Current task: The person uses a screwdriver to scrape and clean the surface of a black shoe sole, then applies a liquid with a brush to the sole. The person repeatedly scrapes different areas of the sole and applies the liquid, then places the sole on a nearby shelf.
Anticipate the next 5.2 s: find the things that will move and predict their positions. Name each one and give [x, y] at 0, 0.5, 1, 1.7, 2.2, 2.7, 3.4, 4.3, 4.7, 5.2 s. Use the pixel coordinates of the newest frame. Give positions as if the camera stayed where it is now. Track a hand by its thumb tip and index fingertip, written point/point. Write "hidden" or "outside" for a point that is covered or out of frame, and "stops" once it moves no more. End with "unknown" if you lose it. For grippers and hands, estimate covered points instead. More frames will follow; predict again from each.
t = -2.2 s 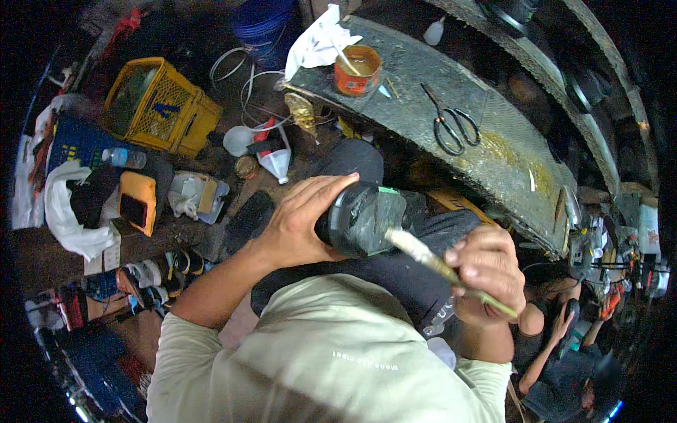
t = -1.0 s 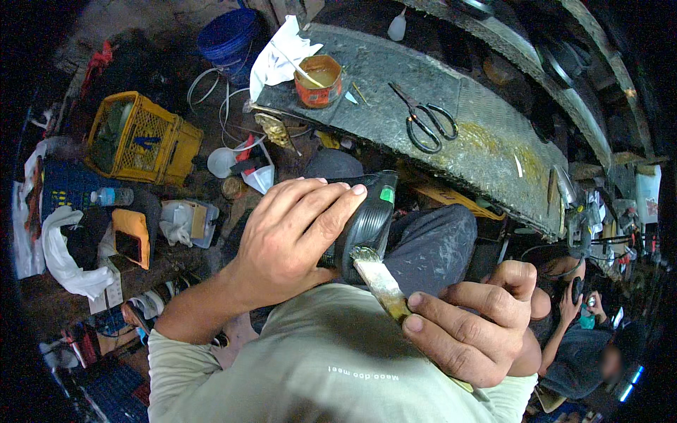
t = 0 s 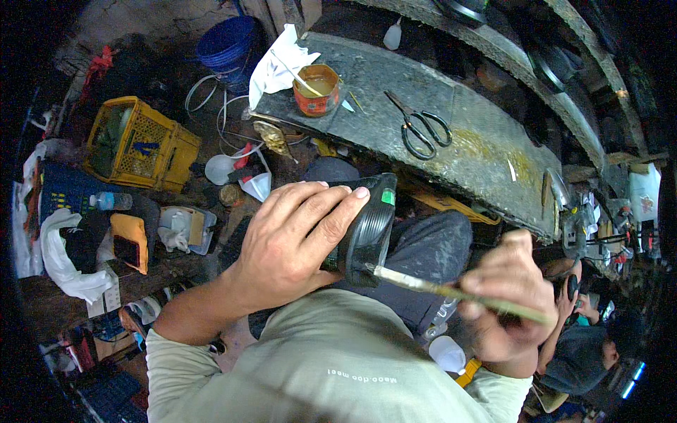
black shoe with green accents: [365, 227] [377, 239] [378, 243] [379, 241] [372, 234] [372, 229] [372, 231] [371, 235] [372, 233] [365, 228]
flat brush with yellowish handle: [455, 293] [458, 258] [455, 245] [451, 234] [460, 236] [463, 238] [470, 247] [456, 248] [451, 261] [429, 317]
left hand: [330, 265]/[367, 191] [337, 273]/[383, 204] [339, 275]/[385, 203] [344, 272]/[383, 199] [342, 263]/[371, 184] [350, 264]/[358, 172] [358, 280]/[352, 171] [345, 269]/[358, 179] [344, 265]/[345, 175] [331, 263]/[361, 185]
right hand: [450, 312]/[456, 285] [453, 269]/[455, 244] [437, 266]/[445, 235] [432, 258]/[439, 229] [449, 251]/[453, 225] [462, 246]/[460, 223] [478, 260]/[474, 233] [455, 258]/[458, 232] [454, 267]/[461, 243] [448, 345]/[443, 325]

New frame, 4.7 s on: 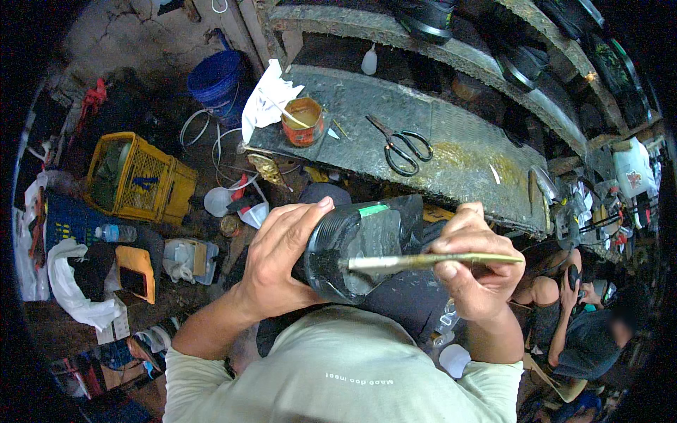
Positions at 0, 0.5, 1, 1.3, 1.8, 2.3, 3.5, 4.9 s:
black shoe with green accents: [360, 245] [353, 241] [354, 242] [353, 242] [358, 249] [358, 255] [378, 207] [459, 109]
flat brush with yellowish handle: [428, 260] [412, 310] [411, 304] [408, 306] [422, 296] [425, 312] [486, 234] [508, 250]
left hand: [339, 277]/[330, 197] [328, 277]/[345, 204] [326, 279]/[346, 210] [324, 281]/[347, 212] [333, 284]/[340, 215] [333, 279]/[329, 202] [343, 248]/[304, 165] [425, 173]/[396, 130]
right hand: [433, 266]/[436, 244] [434, 334]/[423, 314] [437, 332]/[425, 308] [435, 334]/[423, 313] [443, 321]/[435, 300] [440, 317]/[424, 305] [464, 243]/[478, 224] [521, 260]/[509, 248]

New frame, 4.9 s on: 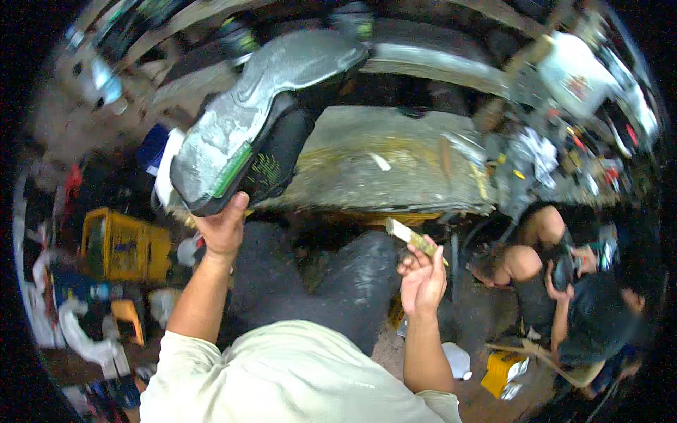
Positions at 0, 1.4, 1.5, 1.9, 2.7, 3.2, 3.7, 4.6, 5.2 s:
black shoe with green accents: [264, 122] [161, 141] [268, 100] [401, 154] [358, 144] [390, 153] [327, 157] [353, 191] [341, 182]
flat brush with yellowish handle: [415, 240] [192, 177] stops
red plastic pieces: [199, 238] [199, 238] [199, 238] [199, 238] [199, 238] [199, 238] [252, 273] [244, 279] [242, 276]
white cut-open plastic jug: [210, 254] [210, 254] [210, 254] [222, 256] [243, 288] [226, 282] stops
looped white cable: [161, 210] [161, 210] [161, 210] [161, 210] [161, 210] [190, 227] [186, 235] stops
left hand: [237, 196]/[211, 170] [186, 277]/[145, 248] [204, 301]/[188, 288] [225, 265]/[219, 267] [244, 289]/[237, 287] [231, 260]/[232, 261] [257, 274]/[252, 268] [241, 280]/[238, 276] [242, 277]/[243, 277]
right hand: [442, 248]/[425, 236] [208, 240]/[270, 165] [271, 257]/[335, 183] [393, 306]/[429, 240] [348, 264]/[400, 220] [393, 280]/[415, 227] [331, 260]/[345, 208] [366, 300]/[353, 240] [351, 282]/[340, 222]

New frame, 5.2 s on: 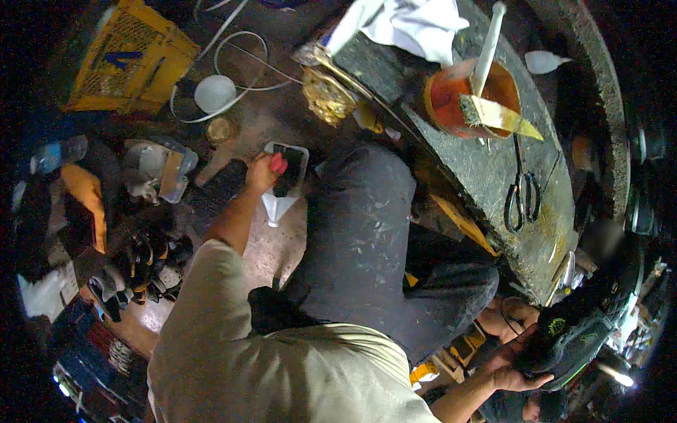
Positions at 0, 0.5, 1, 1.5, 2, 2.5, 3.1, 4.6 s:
black shoe with green accents: [582, 317] [572, 339] [524, 366] [519, 332] [514, 319] [518, 317] [543, 309] [640, 174]
red plastic pieces: [277, 164] [503, 401] [579, 291] [616, 304] [627, 215] [628, 213] [630, 222] [639, 216]
left hand: [277, 165]/[276, 165] [395, 286]/[407, 263] [531, 237]/[545, 237] [601, 245]/[606, 237] [629, 191]/[636, 182] [622, 182]/[626, 158] [621, 197]/[627, 183] [374, 208]/[381, 184]
right hand: [551, 378]/[560, 330] [516, 394]/[533, 357] [482, 395]/[494, 374] [483, 354]/[494, 345] [483, 352]/[493, 336] [487, 349]/[497, 334] [512, 337]/[521, 327] [635, 160]/[645, 189]

